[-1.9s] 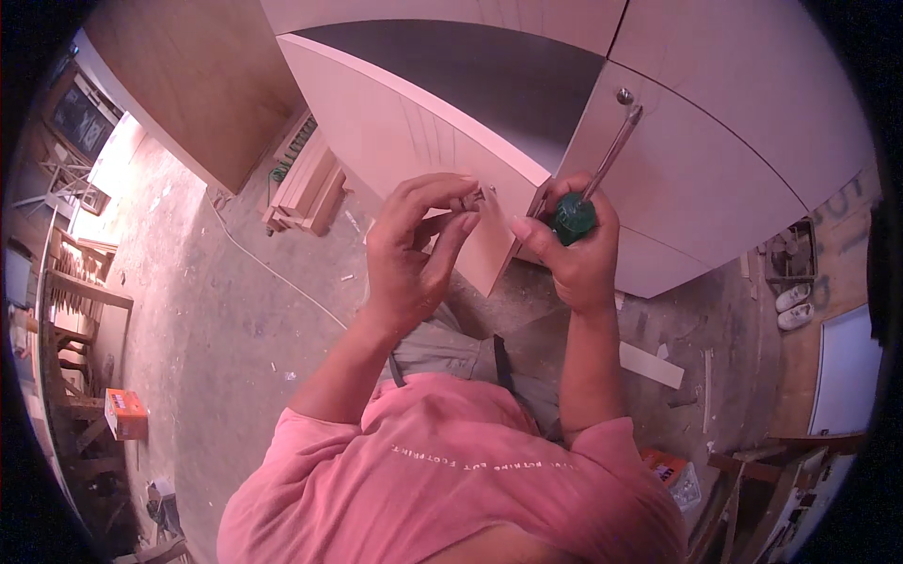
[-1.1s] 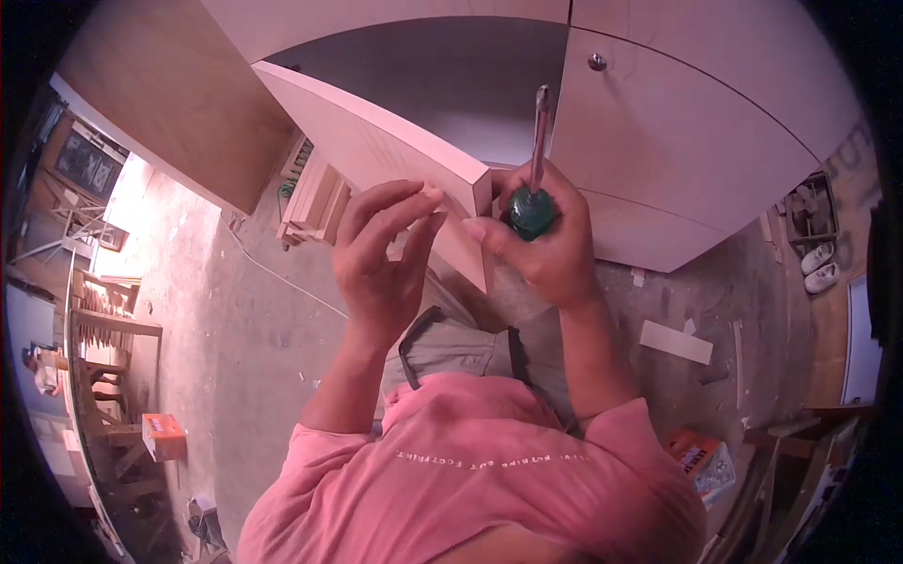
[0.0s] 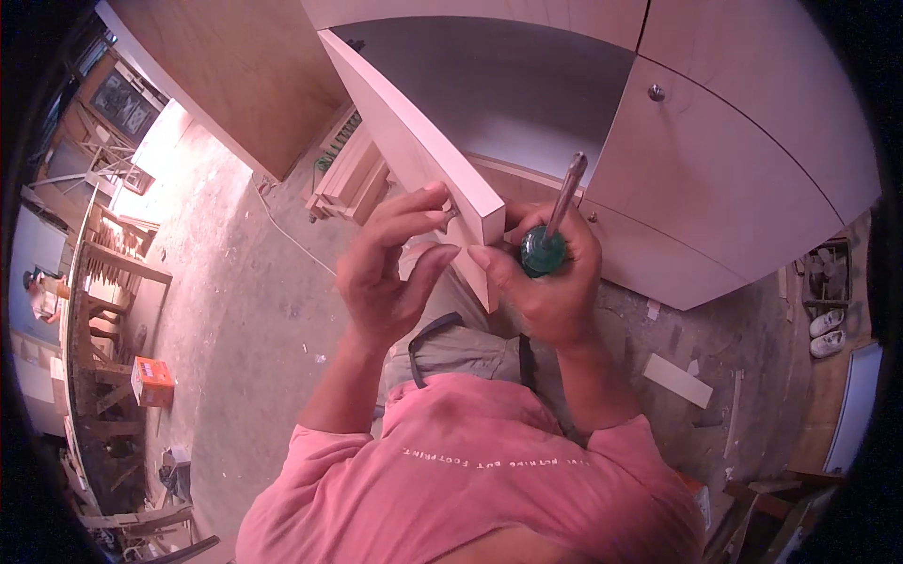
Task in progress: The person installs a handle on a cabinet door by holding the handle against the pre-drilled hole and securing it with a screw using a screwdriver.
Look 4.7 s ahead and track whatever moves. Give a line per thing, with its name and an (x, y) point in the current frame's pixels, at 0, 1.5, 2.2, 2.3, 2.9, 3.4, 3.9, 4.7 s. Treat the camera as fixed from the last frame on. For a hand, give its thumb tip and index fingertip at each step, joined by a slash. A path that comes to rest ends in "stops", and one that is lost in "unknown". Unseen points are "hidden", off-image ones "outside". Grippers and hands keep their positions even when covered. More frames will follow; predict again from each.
green and black screwdriver: (547, 238) (540, 241) (525, 248) (525, 247) (528, 247) (521, 250) (519, 252) (418, 291)
pale wooden cabinet door: (419, 158) (411, 157) (402, 157) (401, 157) (399, 162) (392, 163) (393, 164) (313, 229)
small metal knob: (446, 219) (433, 221) (419, 230) (419, 230) (427, 228) (418, 230) (410, 234) hidden
left hand: (448, 242)/(428, 209) (447, 234)/(418, 210) (415, 240)/(394, 215) (429, 247)/(409, 215) (428, 238)/(406, 216) (421, 244)/(406, 215) (426, 253)/(399, 214) (257, 309)/(249, 278)
right hand: (477, 252)/(517, 234) (471, 255)/(512, 235) (453, 268)/(495, 237) (452, 267)/(494, 239) (457, 263)/(496, 240) (449, 268)/(490, 246) (446, 272)/(485, 244) (465, 317)/(445, 269)

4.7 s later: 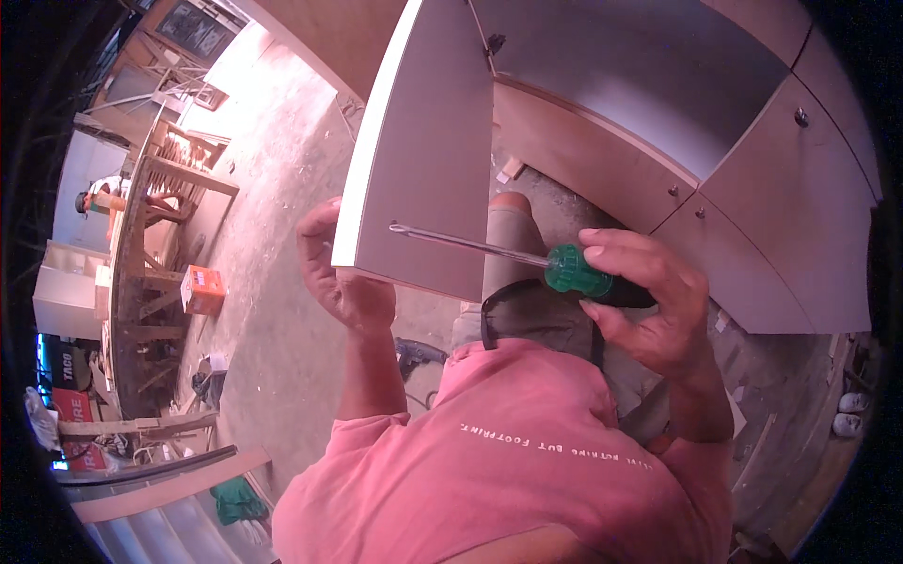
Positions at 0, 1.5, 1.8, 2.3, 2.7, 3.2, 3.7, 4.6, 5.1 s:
green and black screwdriver: (553, 264) (557, 243) (569, 240) (590, 229) (582, 225) (579, 223) (579, 220) (582, 227) (593, 223)
pale wooden cabinet door: (429, 162) (429, 166) (431, 163) (442, 161) (436, 161) (436, 159) (436, 156) (441, 152) (451, 146)
small metal screw: (394, 226) (395, 225) (406, 224) (426, 225) (416, 222) (416, 221) (417, 223) (418, 222) (428, 220)
left hand: (345, 248)/(338, 208) (354, 239)/(370, 178) (344, 226)/(388, 177) (364, 226)/(415, 186) (357, 221)/(406, 186) (362, 220)/(409, 189) (373, 229)/(409, 196) (377, 224)/(410, 195) (391, 238)/(408, 205)
right hand: (593, 303)/(596, 249) (620, 284)/(641, 230) (623, 310)/(633, 228) (670, 269)/(668, 214) (656, 294)/(686, 210) (650, 276)/(682, 195) (654, 268)/(678, 195) (657, 264)/(662, 190) (661, 255)/(660, 204)

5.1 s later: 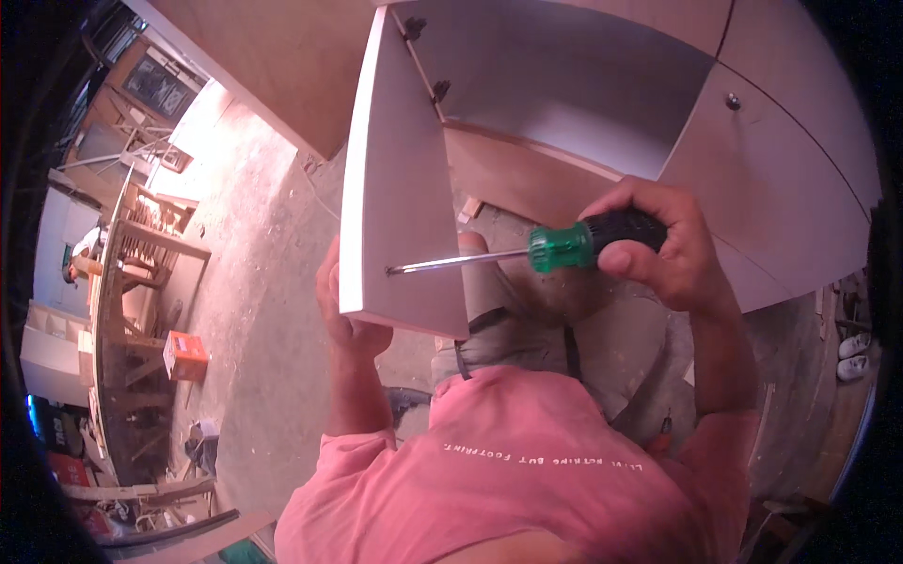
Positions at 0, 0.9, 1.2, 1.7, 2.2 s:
green and black screwdriver: (535, 251) (554, 243) (565, 242) (653, 220) (649, 357)
pale wooden cabinet door: (404, 200) (422, 178) (427, 177) (468, 171) (585, 101)
small metal screw: (389, 271) (415, 268) (427, 266) hidden hidden
left hand: (360, 290)/(372, 259) (346, 294)/(379, 240) (361, 289)/(381, 237) (432, 245)/(451, 217) (662, 133)/(638, 119)
right hand: (599, 267)/(596, 221) (614, 229)/(607, 243) (625, 214)/(616, 240) (716, 216)/(691, 217) (660, 380)/(646, 376)

